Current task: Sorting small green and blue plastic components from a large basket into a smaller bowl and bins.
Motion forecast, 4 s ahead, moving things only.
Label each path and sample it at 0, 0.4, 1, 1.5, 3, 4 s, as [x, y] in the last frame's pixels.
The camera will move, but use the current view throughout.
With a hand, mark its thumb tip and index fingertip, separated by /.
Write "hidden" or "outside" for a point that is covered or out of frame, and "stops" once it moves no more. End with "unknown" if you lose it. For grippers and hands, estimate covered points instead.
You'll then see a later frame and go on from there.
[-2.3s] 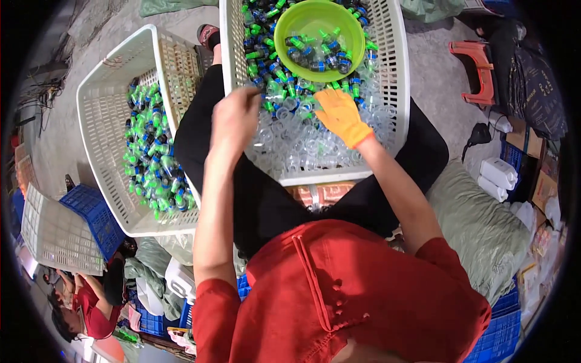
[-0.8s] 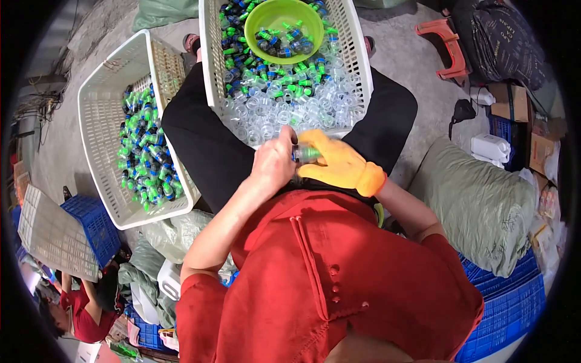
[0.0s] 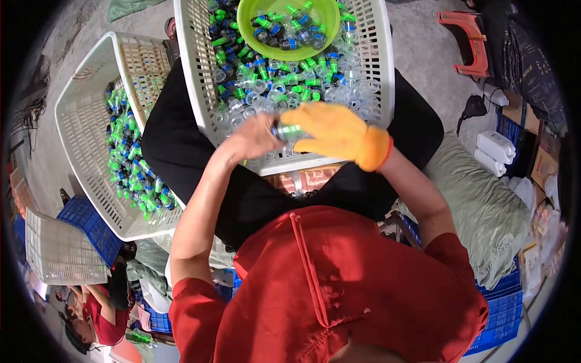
green and blue plastic spout: [286, 132] [299, 160] [134, 198] hidden hidden hidden
left hand: [280, 141]/[279, 134] [290, 161]/[286, 152] [143, 199]/[121, 198] [71, 305]/[70, 316] [99, 272]/[90, 271] [250, 152]/[250, 144]
right hand: [299, 140]/[291, 114] [309, 171]/[303, 156] [296, 149]/[281, 135] [271, 77]/[260, 67] [303, 84]/[294, 73] [338, 89]/[346, 88]

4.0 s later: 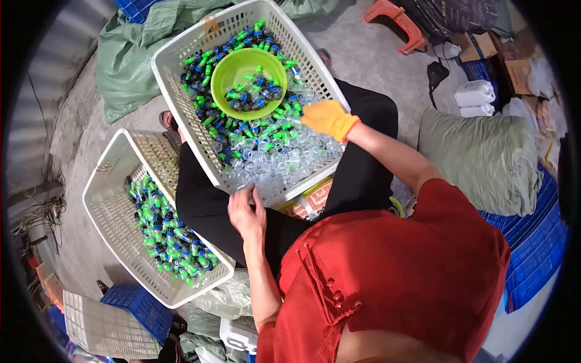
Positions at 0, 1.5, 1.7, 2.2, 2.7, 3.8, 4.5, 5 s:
green and blue plastic spout: hidden hidden hidden [256, 147] [302, 184] [300, 194] [259, 207] [194, 296]
left hand: [257, 194]/[255, 188] [275, 130]/[274, 134] [275, 132]/[271, 134] [261, 148]/[258, 144] [304, 194]/[295, 183] [296, 199]/[282, 185] [252, 212]/[241, 211] [194, 294]/[191, 297]
right hand: [304, 122]/[311, 118] [291, 105]/[290, 100] [295, 108]/[293, 105] [284, 155]/[277, 145] [315, 183]/[298, 174] [310, 206]/[295, 189] [271, 220]/[249, 212] [300, 188]/[288, 183]

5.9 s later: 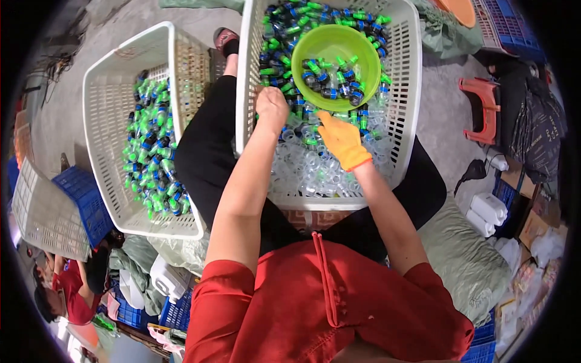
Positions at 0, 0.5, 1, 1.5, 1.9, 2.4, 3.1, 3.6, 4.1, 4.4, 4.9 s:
green and blue plastic spout: hidden [267, 88] [315, 150] [316, 231] [325, 229] [321, 231] [302, 182] [287, 145] [285, 195] [291, 201] [281, 199]
green and blue plastic spout: hidden hidden hidden hidden hidden hidden hidden [314, 141] [315, 199] [321, 221] [313, 220]
left hand: [269, 93]/[266, 95] [276, 98]/[274, 95] [314, 165]/[315, 142] [313, 238]/[318, 216] [322, 234]/[326, 206] [314, 237]/[326, 212] [276, 93]/[277, 92] [304, 160]/[303, 138] [306, 215]/[314, 194] [314, 224]/[321, 209] [305, 205]/[303, 198]
right hand: [323, 131]/[322, 117] [322, 122]/[322, 118] [356, 157]/[353, 141] [323, 237]/[318, 222] [330, 242]/[331, 226] [322, 242]/[325, 227] [377, 117]/[377, 103] [381, 132]/[383, 119] [352, 214]/[348, 205] [335, 235]/[335, 223] [311, 233]/[319, 211]

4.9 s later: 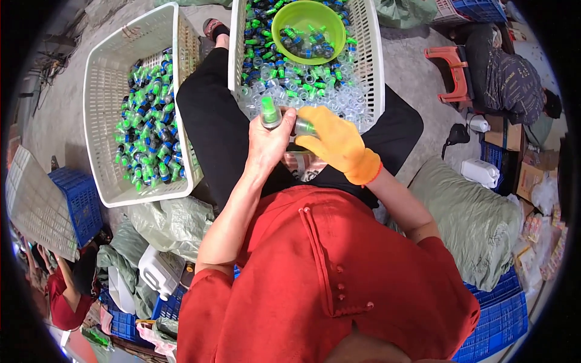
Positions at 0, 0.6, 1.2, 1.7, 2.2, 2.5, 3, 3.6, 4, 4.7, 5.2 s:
green and blue plastic spout: [270, 113] [190, 144] hidden hidden hidden hidden hidden hidden hidden hidden hidden
green and blue plastic spout: [302, 127] [224, 122] hidden hidden hidden hidden hidden hidden hidden hidden hidden
green and blue plastic spout: hidden hidden hidden [310, 91] [310, 148] [311, 140] [294, 107] [276, 73] [296, 109] [294, 126] [302, 145]
green and blue plastic spout: hidden hidden hidden hidden hidden hidden hidden [306, 80] [312, 112] [317, 140] [316, 131]
left hand: [292, 115]/[290, 113] [216, 125]/[208, 115] [275, 81]/[274, 79] [302, 106]/[302, 86] [301, 153]/[302, 130] [302, 141]/[299, 127] [267, 75]/[266, 74] [302, 75]/[304, 74] [310, 122]/[307, 107] [313, 129]/[311, 124] [318, 132]/[316, 122]
right hand: [302, 139]/[306, 109] [293, 119]/[291, 114] [343, 80]/[346, 72] [334, 96]/[333, 80] [318, 163]/[315, 150] [312, 151]/[314, 132] [328, 93]/[329, 82] [321, 98]/[315, 92] [342, 104]/[341, 88] [328, 149]/[326, 123] [323, 142]/[321, 128]

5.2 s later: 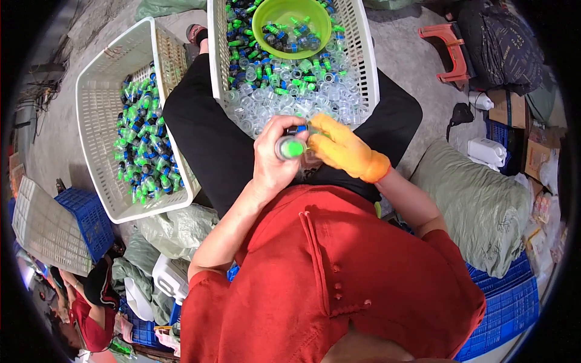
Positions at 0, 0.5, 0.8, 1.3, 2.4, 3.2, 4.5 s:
lime green plastic bowl: [291, 26] [291, 26] [292, 31] [289, 36] [288, 7] stops
green and blue plastic spout: [290, 148] [138, 167] hidden hidden hidden hidden hidden
green and blue plastic spout: [303, 132] [134, 177] hidden hidden hidden hidden hidden
green and blue plastic spout: hidden hidden hidden hidden hidden [295, 78] [303, 128]
left hand: [305, 133]/[302, 122] [143, 165]/[130, 163] [181, 111]/[173, 100] [235, 107]/[233, 95] [257, 68]/[257, 66] [271, 79]/[278, 75] [287, 126]/[286, 115]
right hand: [312, 141]/[309, 127] [329, 44]/[336, 40] [325, 29]/[332, 29] [327, 50]/[329, 31] [319, 42]/[319, 36] [304, 88]/[299, 62] [301, 141]/[304, 123]

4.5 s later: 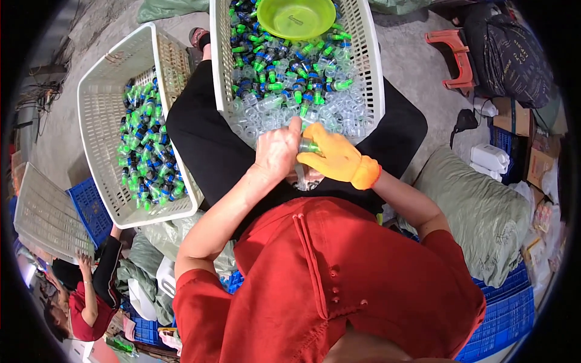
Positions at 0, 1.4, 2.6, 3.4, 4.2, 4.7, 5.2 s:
green and blue plastic spout: [307, 145] [294, 158] hidden hidden hidden hidden hidden
green and blue plastic spout: hidden [305, 139] [277, 163] hidden hidden hidden hidden
green and blue plastic spout: hidden hidden hidden hidden [299, 151] [310, 157] [282, 160]
left hand: [291, 141]/[290, 131] [305, 141]/[303, 129] [261, 159]/[259, 144] [265, 63]/[264, 54] [297, 157]/[295, 142] [296, 162]/[290, 147] [277, 161]/[266, 152]
right hand: [304, 158]/[308, 139] [313, 144]/[312, 119] [282, 174]/[272, 144] [291, 84]/[287, 77] [315, 156]/[309, 137] [312, 175]/[303, 155] [286, 183]/[272, 161]

